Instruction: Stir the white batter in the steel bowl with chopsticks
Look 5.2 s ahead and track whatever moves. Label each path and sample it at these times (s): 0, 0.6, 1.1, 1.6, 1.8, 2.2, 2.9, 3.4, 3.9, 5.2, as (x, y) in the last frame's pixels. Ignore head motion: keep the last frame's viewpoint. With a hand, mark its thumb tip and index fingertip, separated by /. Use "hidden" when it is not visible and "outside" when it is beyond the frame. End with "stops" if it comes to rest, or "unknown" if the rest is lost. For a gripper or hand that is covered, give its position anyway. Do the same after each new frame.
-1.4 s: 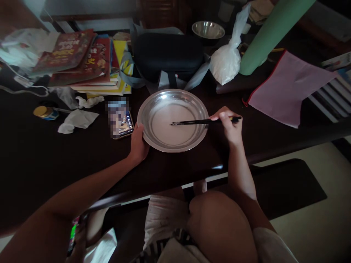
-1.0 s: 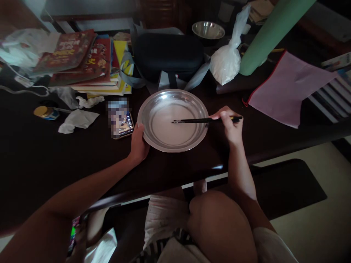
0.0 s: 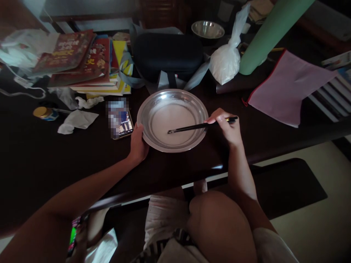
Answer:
pair of black chopsticks: (203, 126) (208, 121) (210, 125) (203, 126) (211, 120) (212, 121) (207, 119) (212, 121) (210, 125) (206, 127)
right hand: (216, 116)/(209, 124) (222, 112)/(212, 120) (223, 111)/(213, 119) (217, 114)/(209, 120) (226, 110)/(215, 116) (229, 108)/(218, 116) (220, 112)/(212, 116) (229, 108)/(218, 115) (226, 109)/(216, 119) (220, 113)/(211, 120)

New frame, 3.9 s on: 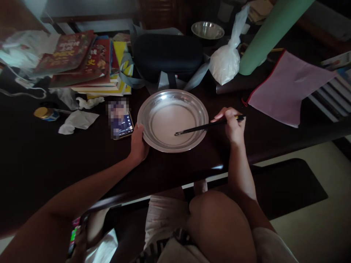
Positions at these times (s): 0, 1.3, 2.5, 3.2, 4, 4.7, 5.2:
pair of black chopsticks: (210, 126) (205, 127) (211, 120) (209, 119) (205, 120) (203, 128) (200, 126)
right hand: (226, 110)/(215, 119) (220, 113)/(211, 120) (222, 102)/(214, 112) (224, 108)/(214, 120) (219, 115)/(215, 122) (221, 117)/(213, 126) (216, 119)/(208, 124)

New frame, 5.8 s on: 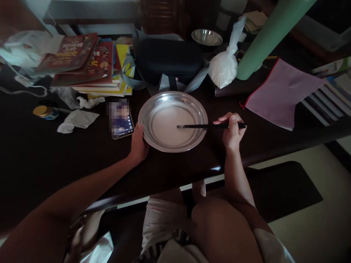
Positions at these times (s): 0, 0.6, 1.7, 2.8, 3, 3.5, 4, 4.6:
pair of black chopsticks: (212, 126) (201, 131) (210, 128) (201, 126) (208, 130) (200, 130) (199, 127) (210, 129)
right hand: (232, 115)/(219, 122) (217, 120)/(208, 128) (228, 116)/(216, 125) (216, 120)/(208, 126) (224, 117)/(214, 126) (216, 121)/(207, 128) (213, 122)/(206, 128) (229, 117)/(215, 127)

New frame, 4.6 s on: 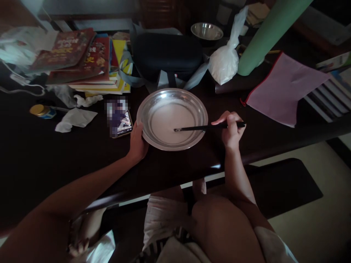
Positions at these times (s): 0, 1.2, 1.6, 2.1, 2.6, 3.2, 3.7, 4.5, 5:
pair of black chopsticks: (210, 127) (209, 127) (209, 128) (201, 130) (200, 123) (205, 129) (197, 127) (197, 127) (200, 122)
right hand: (229, 115)/(216, 124) (227, 114)/(216, 124) (226, 115)/(214, 125) (217, 119)/(207, 128) (213, 120)/(206, 126) (221, 116)/(211, 126) (211, 122)/(204, 127) (210, 122)/(204, 128) (213, 120)/(205, 126)

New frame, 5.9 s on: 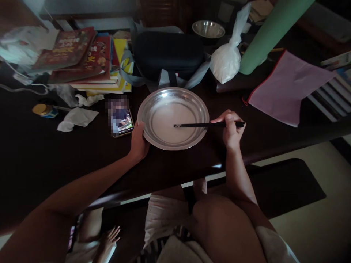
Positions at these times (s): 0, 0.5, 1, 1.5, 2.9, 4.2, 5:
pair of black chopsticks: (210, 125) (203, 129) (198, 126) (204, 122) (198, 127) (199, 126) (200, 122)
right hand: (226, 114)/(214, 123) (219, 118)/(210, 126) (212, 121)/(205, 127) (218, 117)/(209, 124) (211, 122)/(205, 128) stops

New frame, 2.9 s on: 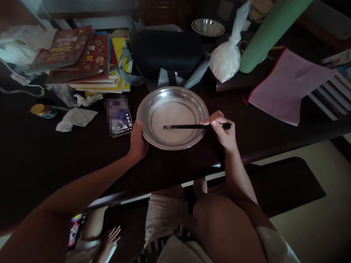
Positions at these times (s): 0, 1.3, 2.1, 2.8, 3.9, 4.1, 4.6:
pair of black chopsticks: (197, 126) (198, 125) (200, 122) (206, 127) (210, 123) (198, 127) (201, 122)
right hand: (211, 121)/(205, 127) (213, 120)/(206, 127) (213, 120)/(206, 125) (222, 116)/(212, 125) (224, 115)/(213, 124) (214, 119)/(207, 127) (214, 119)/(207, 125)

